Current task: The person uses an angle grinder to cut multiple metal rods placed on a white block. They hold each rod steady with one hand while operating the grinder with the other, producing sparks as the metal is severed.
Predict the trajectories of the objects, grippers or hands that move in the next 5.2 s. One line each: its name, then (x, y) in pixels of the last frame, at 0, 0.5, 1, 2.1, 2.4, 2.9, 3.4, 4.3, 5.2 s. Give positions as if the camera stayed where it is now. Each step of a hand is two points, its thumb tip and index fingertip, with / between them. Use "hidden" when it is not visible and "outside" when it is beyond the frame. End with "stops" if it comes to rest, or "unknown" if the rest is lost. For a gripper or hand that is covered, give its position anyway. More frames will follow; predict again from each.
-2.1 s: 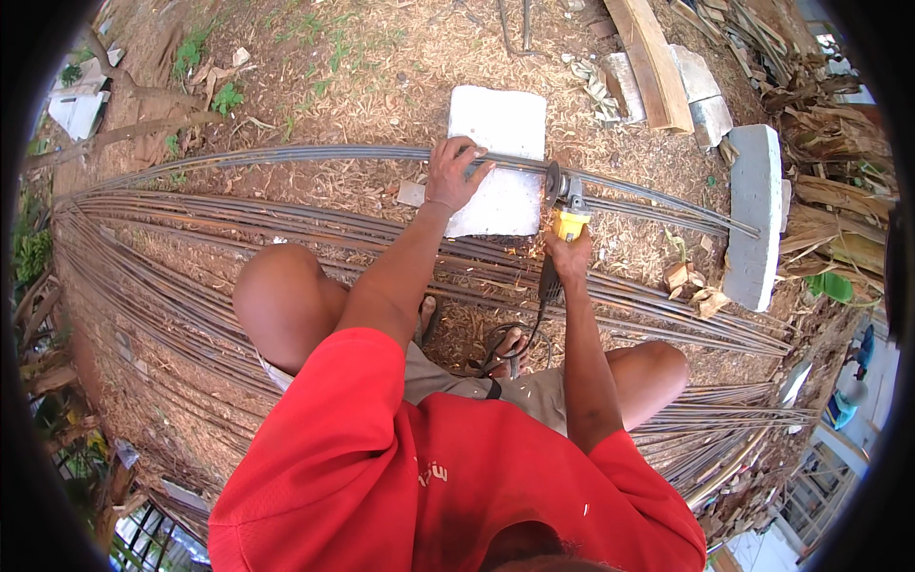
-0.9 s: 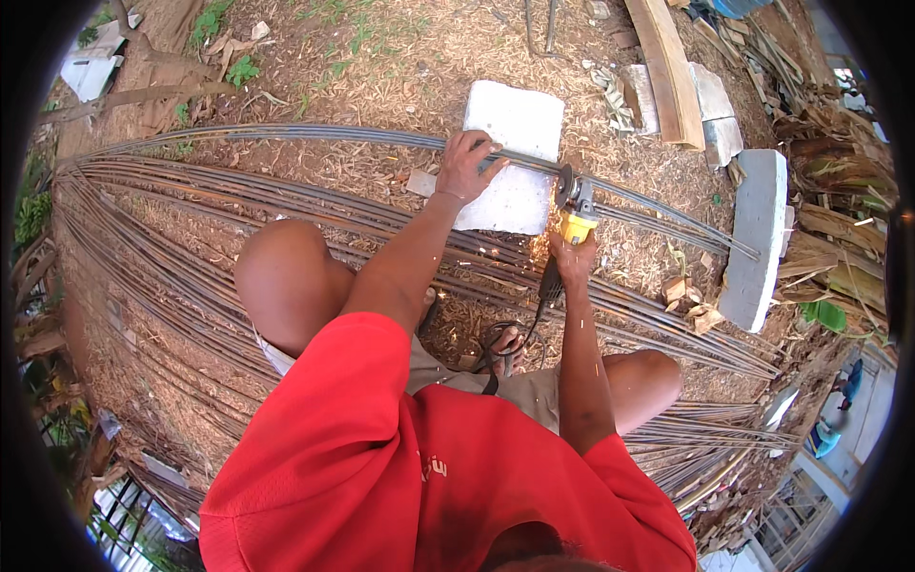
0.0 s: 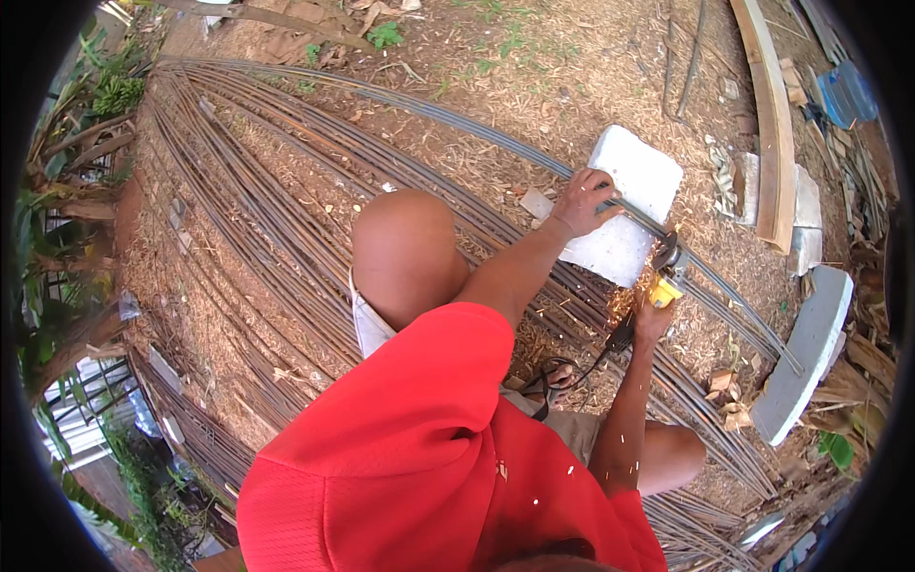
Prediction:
bundle of long grey metal rods: (508, 144) (499, 139) (532, 155) stops

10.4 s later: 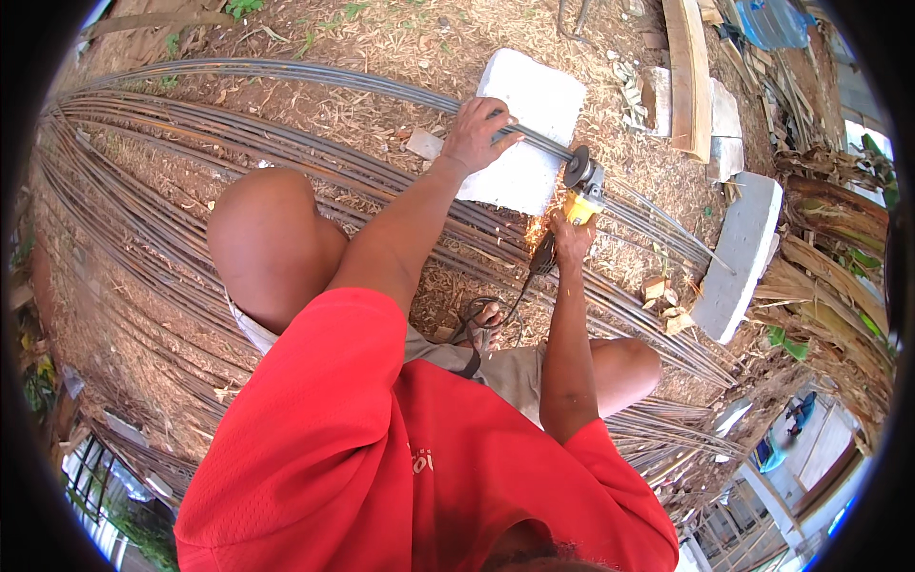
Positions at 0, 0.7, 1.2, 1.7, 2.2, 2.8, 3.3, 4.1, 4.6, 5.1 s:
yellow and grey angle grinder: (579, 209) (578, 209) (579, 209) (580, 209) (580, 210) (580, 209) (583, 204) (638, 231) (714, 375) (691, 429)
bundle of long grey metal rods: (415, 93) (413, 93) (413, 93) (413, 94) (413, 93) (415, 95) (413, 93) (407, 93) (388, 87) (401, 102)
left hand: (520, 138)/(511, 123) (521, 139)/(511, 122) (521, 138)/(512, 123) (522, 139)/(512, 122) (521, 138)/(511, 123) (520, 139)/(511, 124) (522, 139)/(509, 124) (517, 136)/(505, 118) (419, 112)/(399, 74) (418, 115)/(390, 97)
right hand: (553, 210)/(572, 200) (553, 208)/(573, 198) (554, 210)/(573, 200) (554, 211)/(571, 202) (555, 210)/(573, 202) (554, 210)/(573, 201) (561, 203)/(576, 196) (617, 225)/(625, 224) (717, 362)/(713, 359) (700, 424)/(697, 415)

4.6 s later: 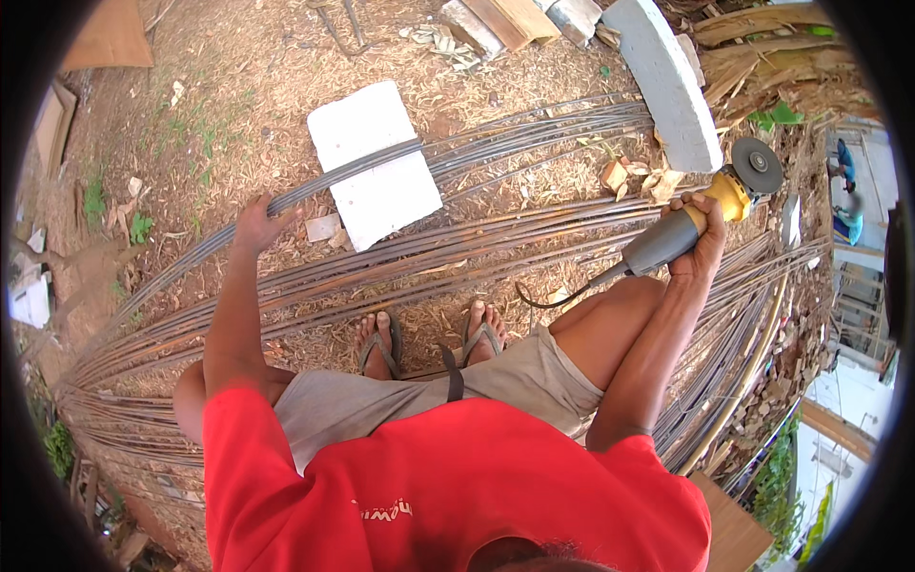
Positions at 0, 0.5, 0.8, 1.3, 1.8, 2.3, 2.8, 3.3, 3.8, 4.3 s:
yellow and grey angle grinder: (708, 209) (732, 278) (732, 269) (736, 255) (703, 205) (724, 243) (714, 231) (721, 242) (699, 215) (589, 173)
bundle of long grey metal rods: (267, 210) (283, 214) (339, 179) (359, 163) (291, 193) (309, 180) (303, 178) (312, 176) (318, 172) (305, 179)
left hand: (300, 210)/(270, 194) (300, 213)/(276, 215) (409, 160)/(366, 177) (554, 119)/(522, 119) (321, 192)/(290, 175) (324, 186)/(298, 191) (302, 192)/(275, 190) (310, 189)/(279, 197) (331, 178)/(300, 191) (339, 176)/(312, 192)
right hand: (698, 194)/(694, 194) (736, 267)/(728, 260) (737, 260)/(730, 251) (737, 247)/(728, 233) (706, 189)/(693, 183) (726, 228)/(716, 222) (715, 216)/(709, 216) (723, 227)/(716, 225) (696, 200)/(689, 199) (571, 181)/(572, 175)

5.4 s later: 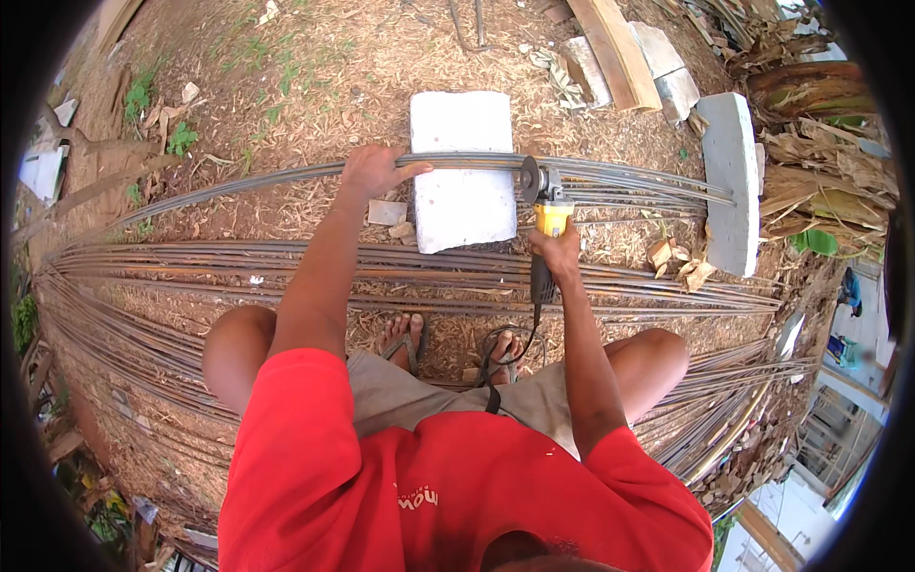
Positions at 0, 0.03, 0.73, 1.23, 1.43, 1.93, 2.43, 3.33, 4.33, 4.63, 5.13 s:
yellow and grey angle grinder: (552, 222) (552, 216) (556, 212) stops
bundle of long grey metal rods: (365, 166) (364, 161) (355, 161) (345, 160) stops
right hand: (530, 229)/(542, 216) (530, 227)/(542, 214) (529, 222)/(544, 208) (533, 217)/(548, 199) (540, 215)/(555, 202) (539, 215)/(551, 201) (538, 214)/(553, 193) (537, 220)/(547, 206) stops

